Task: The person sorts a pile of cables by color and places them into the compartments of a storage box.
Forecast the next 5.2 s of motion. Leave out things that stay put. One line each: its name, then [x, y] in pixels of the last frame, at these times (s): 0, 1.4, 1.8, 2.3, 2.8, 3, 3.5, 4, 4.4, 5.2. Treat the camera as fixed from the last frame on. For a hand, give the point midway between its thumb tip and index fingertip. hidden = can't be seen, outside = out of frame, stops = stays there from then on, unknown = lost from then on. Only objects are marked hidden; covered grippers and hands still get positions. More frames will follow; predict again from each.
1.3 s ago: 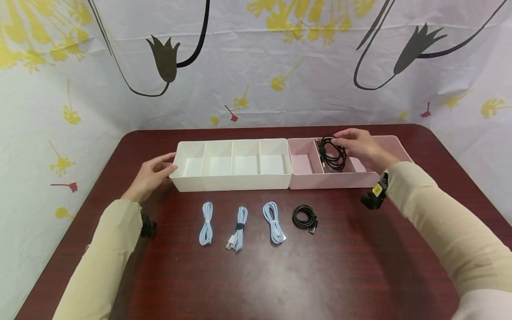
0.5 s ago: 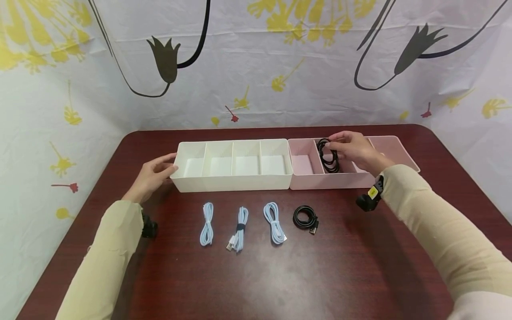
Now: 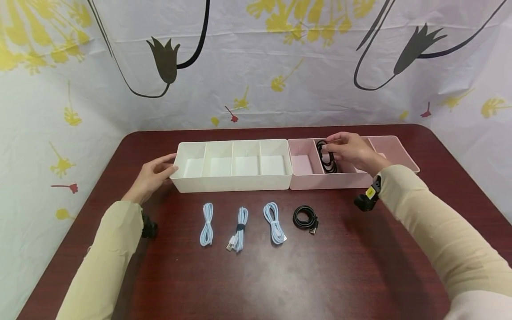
right hand: [330, 143] [326, 148] [326, 148] [326, 149] [327, 147] [328, 146] [328, 146] [328, 150] [326, 158] [321, 175]

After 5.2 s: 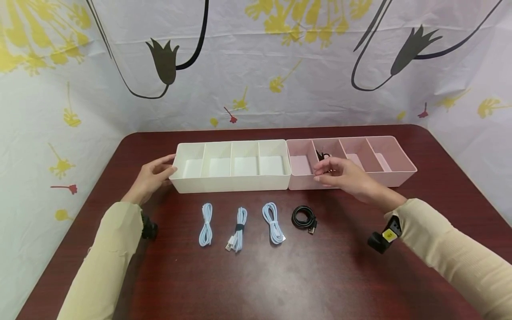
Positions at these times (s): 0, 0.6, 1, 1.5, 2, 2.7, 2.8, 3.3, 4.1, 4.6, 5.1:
right hand: [319, 174] [315, 192] [313, 196] [310, 202] [310, 205] stops

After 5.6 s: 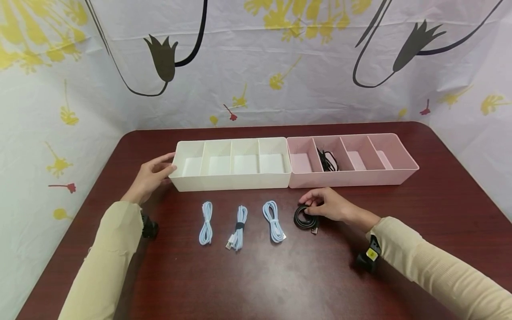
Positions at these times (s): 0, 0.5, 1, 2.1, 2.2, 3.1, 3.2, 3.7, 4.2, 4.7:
coiled black USB cable: [306, 218] [307, 218] [306, 218] [305, 215] [304, 215] [303, 213] [303, 213] [302, 211] [303, 207] [304, 200]
right hand: [308, 208] [307, 209] [308, 209] [307, 206] [306, 206] [307, 205] [307, 204] [309, 203] [310, 199] [310, 192]

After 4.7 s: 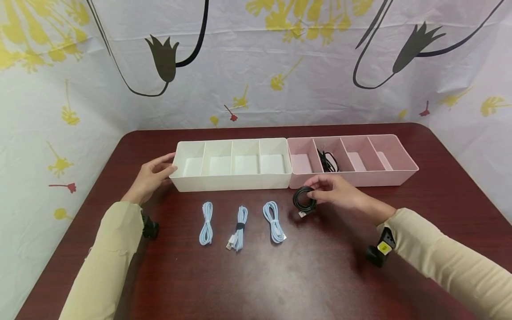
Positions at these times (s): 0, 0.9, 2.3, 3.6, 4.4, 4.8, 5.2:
coiled black USB cable: [305, 200] [302, 187] [303, 170] [304, 157] stops
right hand: [311, 193] [309, 179] [311, 162] [311, 148] stops

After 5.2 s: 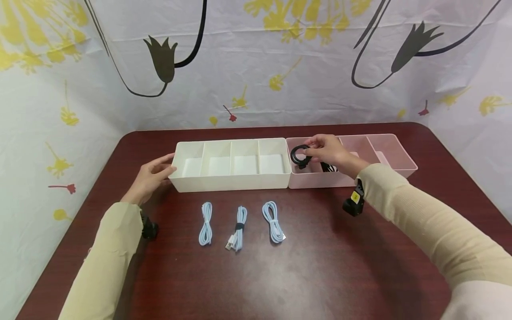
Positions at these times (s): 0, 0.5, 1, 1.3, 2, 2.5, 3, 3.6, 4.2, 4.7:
right hand: [308, 148] [307, 149] [303, 150] [302, 149] [301, 151] [298, 152] [297, 152] [298, 152] stops

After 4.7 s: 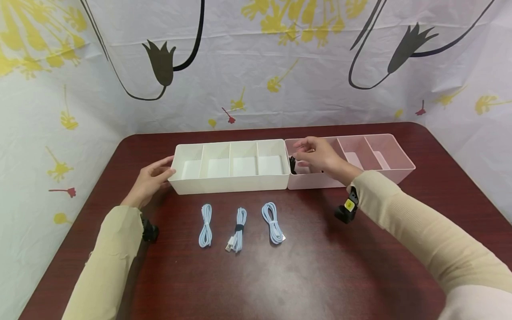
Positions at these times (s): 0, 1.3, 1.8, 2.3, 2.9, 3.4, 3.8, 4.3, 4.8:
right hand: [300, 152] [295, 171] [292, 180] [289, 185] [286, 192] [282, 199] [280, 202] [280, 207] [279, 208]

